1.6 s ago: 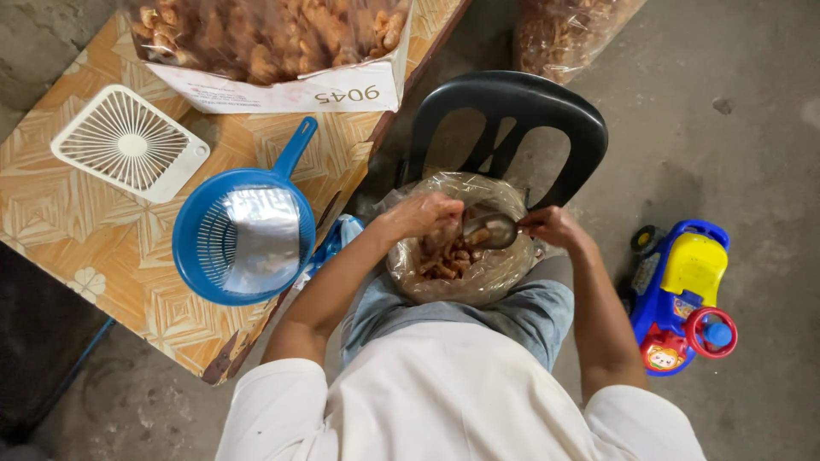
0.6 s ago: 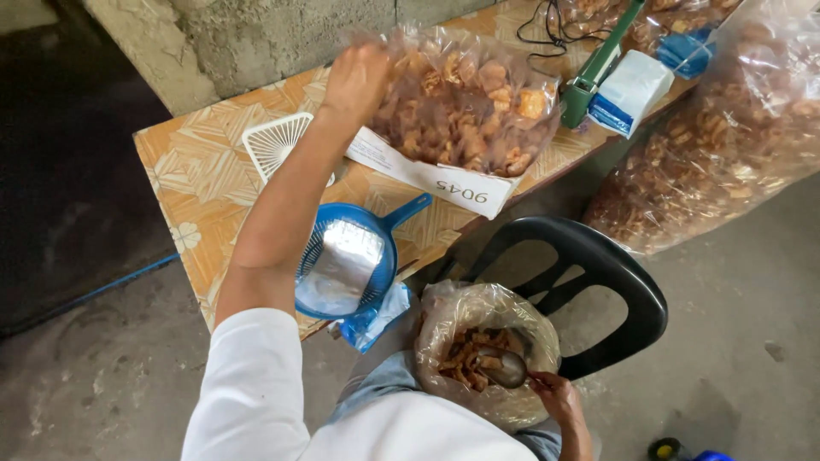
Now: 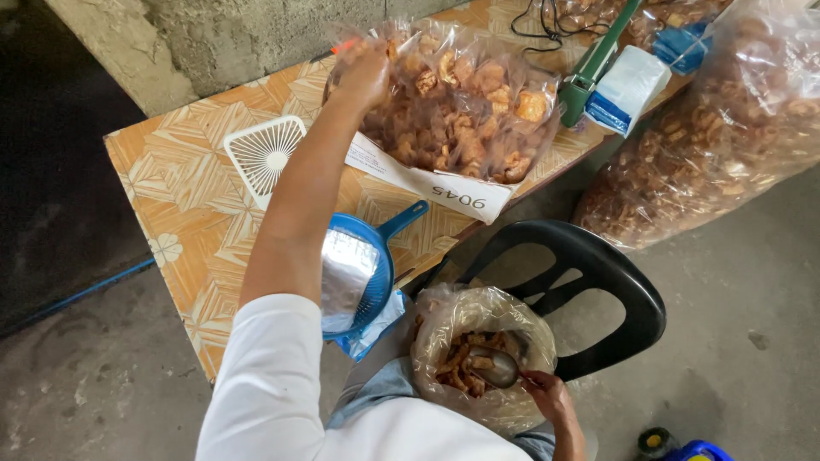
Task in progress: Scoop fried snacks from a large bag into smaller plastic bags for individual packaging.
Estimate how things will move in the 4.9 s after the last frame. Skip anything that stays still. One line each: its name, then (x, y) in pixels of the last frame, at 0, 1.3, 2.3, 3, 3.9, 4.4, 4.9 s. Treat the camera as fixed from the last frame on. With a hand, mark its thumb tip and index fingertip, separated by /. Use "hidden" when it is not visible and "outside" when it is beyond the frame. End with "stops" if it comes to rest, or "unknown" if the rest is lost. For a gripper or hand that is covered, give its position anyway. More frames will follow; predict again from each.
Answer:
metal scoop: (493, 368) (495, 372) (478, 372) (479, 382) (474, 363) (537, 338) (559, 339)
small clear plastic bag: hidden (347, 281) (349, 283) (359, 279) (470, 404) (464, 367) (506, 353)
left hand: (370, 94)/(387, 45) (326, 364)/(343, 286) (336, 264)/(331, 266) (350, 254)/(337, 257) (468, 427)/(457, 410) (495, 346)/(487, 340) (535, 348)/(536, 341)
right hand: (522, 382)/(521, 373) (512, 351)/(519, 361) (489, 378)/(487, 366) (495, 387)/(488, 377) (503, 372)/(496, 361) (577, 356)/(573, 340) (591, 332)/(579, 325)

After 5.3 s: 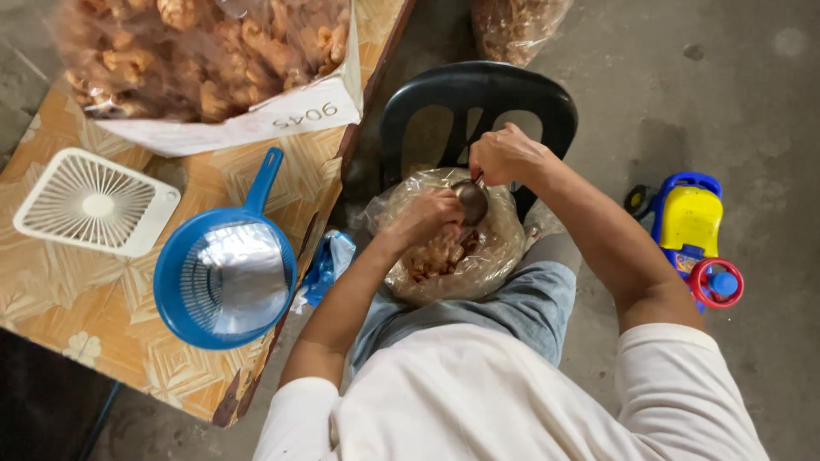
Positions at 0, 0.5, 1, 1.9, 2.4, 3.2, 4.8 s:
metal scoop: (468, 201) (459, 227) (496, 214) (465, 219) (456, 224) (456, 222) (439, 241)
small clear plastic bag: (439, 241) (440, 270) (158, 56) (130, 2) (117, 0) hidden hidden
small clear plastic bag: hidden hidden hidden hidden hidden (210, 284) (240, 259)
left hand: (464, 229)/(459, 224) (450, 264)/(444, 262) (147, 59)/(154, 21) (122, 22)/(140, 28) (123, 23)/(145, 34) (207, 256)/(180, 217) (209, 255)/(195, 257)
right hand: (484, 174)/(473, 181) (492, 207)/(489, 206) (535, 221)/(528, 210) (502, 224)/(493, 214) (493, 228)/(484, 219) (482, 214)/(474, 209) (459, 232)/(449, 227)

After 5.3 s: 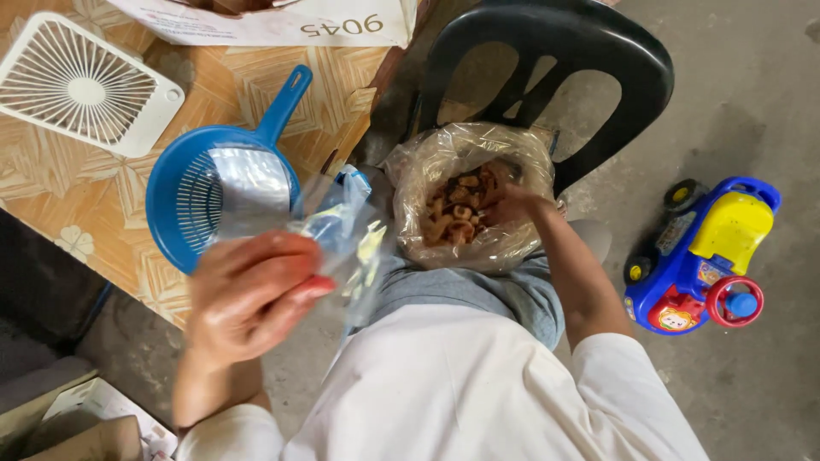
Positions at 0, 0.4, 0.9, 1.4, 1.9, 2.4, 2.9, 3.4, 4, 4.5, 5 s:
metal scoop: (471, 205) (488, 200) (494, 205) (514, 213) (513, 194) (521, 168) (513, 173) (496, 185) (453, 217) stops
small clear plastic bag: (343, 243) (373, 225) (421, 231) (445, 236) (451, 234) (478, 204) (476, 201) (458, 193) (452, 173) (456, 171) (472, 170)
left hand: (323, 285)/(317, 273) (383, 248)/(383, 237) (423, 257)/(427, 253) (440, 241)/(436, 239) (450, 233)/(446, 225) (498, 195)/(498, 190) (487, 191)/(485, 187) (464, 182)/(464, 175) (458, 157)/(456, 151) (455, 151)/(454, 147) (469, 179)/(468, 175)
right hand: (504, 207)/(502, 211) (522, 197)/(513, 188) (525, 205)/(519, 198) (552, 215)/(546, 202) (561, 192)/(552, 174) (546, 150)/(541, 150) (543, 148)/(539, 152) (535, 187)/(532, 185) (468, 189)/(473, 185) (469, 189)/(479, 183) (497, 149)/(493, 135)

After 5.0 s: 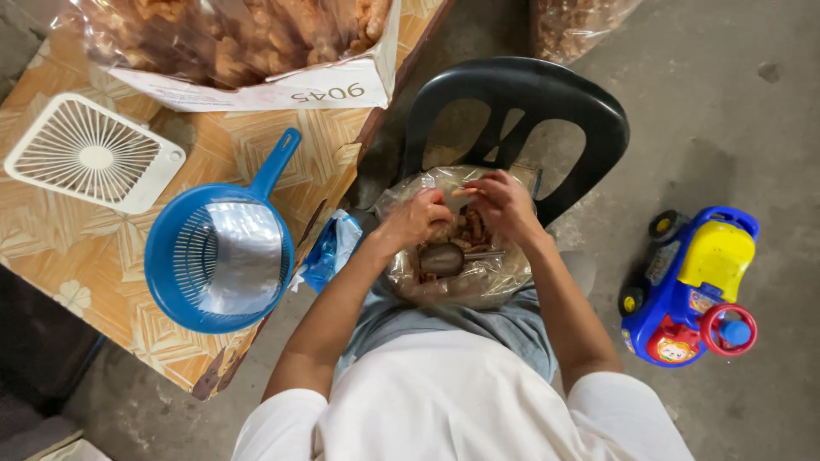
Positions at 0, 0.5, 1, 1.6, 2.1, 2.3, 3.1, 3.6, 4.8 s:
metal scoop: (441, 259) (441, 259) (441, 259) (441, 259) (441, 259) (441, 259) (492, 211) (465, 235) (461, 253)
small clear plastic bag: (448, 218) (453, 246) (395, 190) outside outside hidden hidden hidden hidden
small clear plastic bag: hidden hidden hidden hidden hidden hidden (224, 248) (228, 264) (226, 251)
left hand: (447, 226)/(445, 222) (458, 249)/(455, 224) (394, 167)/(398, 182) (133, 20)/outside outside outside (237, 334)/(230, 295) (179, 304)/(181, 304) (192, 228)/(180, 237)
right hand: (471, 198)/(466, 185) (466, 250)/(466, 241) (484, 205)/(469, 190) (503, 234)/(492, 228) (483, 232)/(470, 226) (475, 257)/(471, 223) (502, 209)/(505, 207) (476, 232)/(468, 219) (464, 263)/(457, 264)

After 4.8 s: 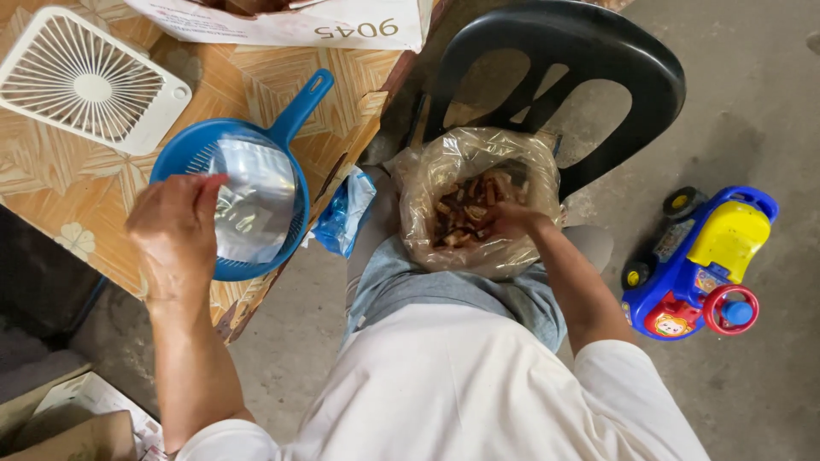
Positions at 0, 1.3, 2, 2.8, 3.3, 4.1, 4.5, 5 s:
metal scoop: (477, 216) (510, 199) (538, 162) (505, 173) hidden hidden hidden hidden
small clear plastic bag: (251, 202) (437, 210) (475, 212) (466, 211) (468, 202) (477, 194) (489, 200) (482, 209)
left hand: (215, 175)/(202, 184) (437, 210)/(433, 212) (483, 207)/(481, 198) (480, 201)/(476, 189) (471, 198)/(471, 196) (474, 224)/(481, 176) (483, 244)/(490, 211) (491, 216)/(490, 209)
right hand: (482, 228)/(475, 228) (552, 206)/(547, 195) (588, 153)/(575, 139) (526, 150)/(528, 151) (491, 203)/(485, 181) (493, 187)/(488, 176) (502, 195)/(497, 184) (501, 176)/(494, 177)

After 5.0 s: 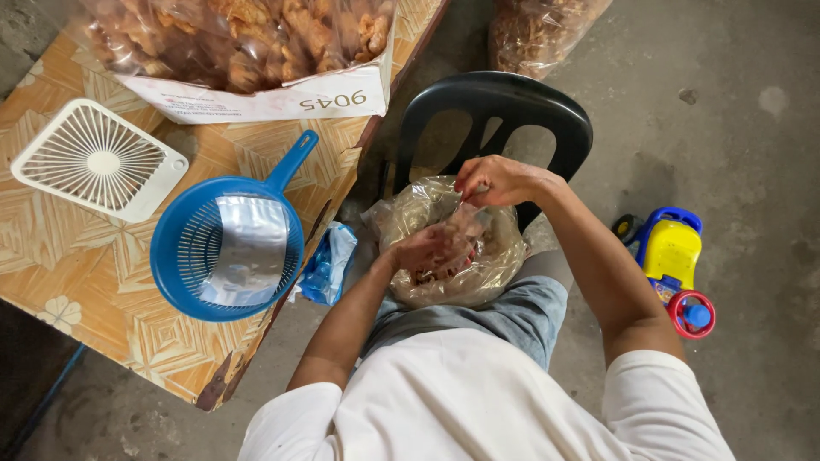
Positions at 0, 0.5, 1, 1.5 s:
small clear plastic bag: (457, 234) (436, 242) (415, 151) outside
left hand: (466, 238)/(464, 235) (435, 217)/(447, 224) (415, 145)/(410, 146) outside
right hand: (469, 205)/(463, 207) (500, 175)/(498, 172) (473, 233)/(460, 225) (485, 231)/(474, 224)

